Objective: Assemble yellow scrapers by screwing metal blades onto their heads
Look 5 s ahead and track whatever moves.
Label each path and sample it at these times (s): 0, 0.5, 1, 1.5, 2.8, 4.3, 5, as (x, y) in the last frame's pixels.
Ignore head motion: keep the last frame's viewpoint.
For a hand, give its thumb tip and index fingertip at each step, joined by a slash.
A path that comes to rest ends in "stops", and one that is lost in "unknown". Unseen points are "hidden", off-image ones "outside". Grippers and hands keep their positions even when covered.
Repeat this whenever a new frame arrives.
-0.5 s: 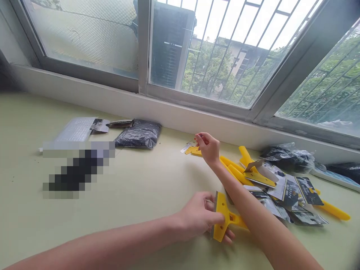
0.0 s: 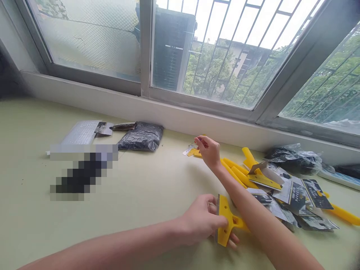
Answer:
yellow long-handled scraper: (236, 222) (250, 230) (252, 228) (252, 228) (251, 228) (246, 226) (248, 229)
small screwdriver with red and clear handle: (196, 142) (248, 160) (275, 211) (275, 216) (269, 215) (253, 206) (261, 216)
left hand: (236, 231)/(227, 209) (235, 230)/(231, 215) (242, 225)/(235, 215) (242, 224)/(234, 214) (242, 226)/(236, 217) (240, 229)/(232, 213) (244, 230)/(235, 215)
right hand: (196, 139)/(196, 140) (260, 159)/(256, 156) (302, 217)/(297, 209) (297, 218)/(291, 212) (288, 215)/(283, 211) (265, 208)/(254, 191) (273, 211)/(280, 213)

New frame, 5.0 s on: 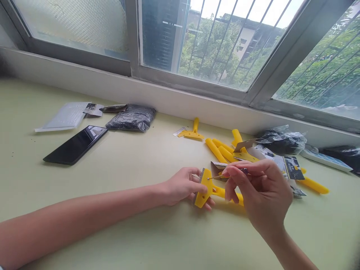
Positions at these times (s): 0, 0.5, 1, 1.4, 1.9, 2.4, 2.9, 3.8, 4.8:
yellow long-handled scraper: (219, 192) (219, 193) (219, 192) (220, 193) (220, 192) (219, 192) (218, 192) (214, 185) (214, 180)
small screwdriver with red and clear handle: (226, 175) (225, 174) (227, 177) (227, 176) (228, 177) (226, 175) (224, 177) (221, 179) (215, 131)
left hand: (215, 191)/(212, 183) (216, 192)/(212, 183) (214, 192)/(210, 182) (216, 193)/(212, 184) (215, 192)/(211, 182) (216, 192)/(211, 182) (216, 191)/(211, 183) (213, 182)/(213, 180) (205, 178)/(201, 172)
right hand: (236, 170)/(243, 172) (241, 171)/(235, 165) (237, 175)/(234, 173) (236, 174)/(238, 173) (236, 175)/(244, 176) (242, 175)/(237, 167) (237, 177)/(227, 171) (222, 186)/(227, 179) (226, 121)/(222, 120)

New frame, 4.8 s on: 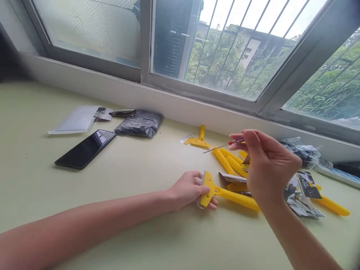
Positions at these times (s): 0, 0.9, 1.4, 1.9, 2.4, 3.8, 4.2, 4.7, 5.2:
yellow long-handled scraper: (225, 194) (216, 192) (211, 191) (245, 217) (247, 228) (223, 185) (218, 181) (219, 181) (227, 188)
small screwdriver with red and clear handle: (229, 144) (164, 124) (174, 120) (271, 179) (260, 205) (203, 129) (200, 131) (203, 127) (213, 127)
right hand: (242, 135)/(237, 133) (168, 117)/(165, 121) (181, 113)/(177, 115) (299, 175)/(293, 169) (287, 205)/(277, 196) (207, 125)/(204, 127) (203, 125)/(201, 128) (206, 124)/(205, 125) (222, 123)/(218, 124)

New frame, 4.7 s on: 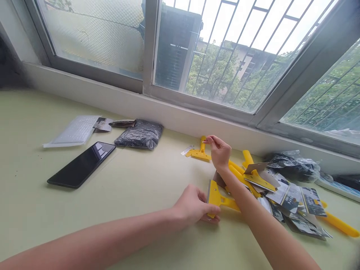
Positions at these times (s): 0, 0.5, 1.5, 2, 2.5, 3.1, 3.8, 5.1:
yellow long-handled scraper: (226, 202) (235, 210) (231, 208) (238, 212) stops
small screwdriver with red and clear handle: (205, 140) (216, 141) (208, 143) (250, 194) (252, 207) (253, 209) (250, 209) (246, 210)
left hand: (234, 217)/(216, 211) (222, 213)/(214, 212) (224, 212)/(212, 211) (224, 207)/(218, 215) (220, 210)/(219, 215) stops
right hand: (209, 137)/(207, 138) (225, 138)/(221, 138) (215, 137)/(213, 139) (276, 195)/(267, 189) (278, 211)/(268, 204) (278, 211)/(268, 204) (271, 214)/(264, 205) (257, 213)/(255, 212)

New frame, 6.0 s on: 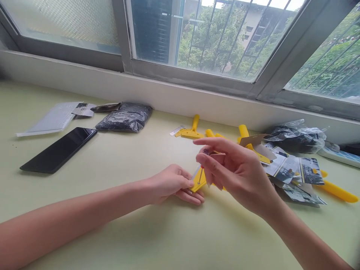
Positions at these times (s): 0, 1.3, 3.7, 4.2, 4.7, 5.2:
yellow long-handled scraper: (202, 178) (202, 181) (212, 177) (215, 171) (213, 153) (215, 154)
small screwdriver with red and clear handle: (204, 160) (204, 171) (216, 180) (209, 184) (215, 189) (210, 187)
left hand: (203, 186)/(202, 193) (200, 186)/(202, 193) (206, 183)/(200, 188) (200, 174)/(199, 176) (194, 175)/(192, 177) (193, 178)/(189, 181)
right hand: (201, 160)/(200, 155) (203, 168)/(198, 167) (236, 183)/(231, 195) (219, 192)/(224, 211) (214, 195)/(211, 195) (215, 187)/(214, 199)

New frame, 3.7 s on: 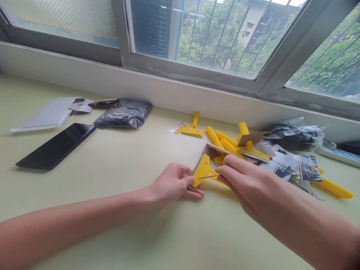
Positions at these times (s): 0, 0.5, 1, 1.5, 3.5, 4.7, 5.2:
yellow long-handled scraper: (213, 173) (215, 167) (213, 150) (216, 150) (209, 198) (209, 199) (211, 192)
small screwdriver with red and clear handle: (216, 176) (210, 180) (215, 185) (211, 183) (222, 170) stops
left hand: (206, 180)/(200, 184) (200, 170)/(199, 172) (195, 171)/(192, 174) (194, 174)/(190, 178) (98, 109)/(82, 107) (98, 109)/(87, 111) (104, 93)/(93, 94)
right hand: (236, 180)/(231, 192) (220, 188)/(225, 207) (214, 191)/(211, 191) (216, 183)/(214, 195) (222, 170)/(224, 183) (222, 172)/(225, 184) (220, 169)/(223, 182)

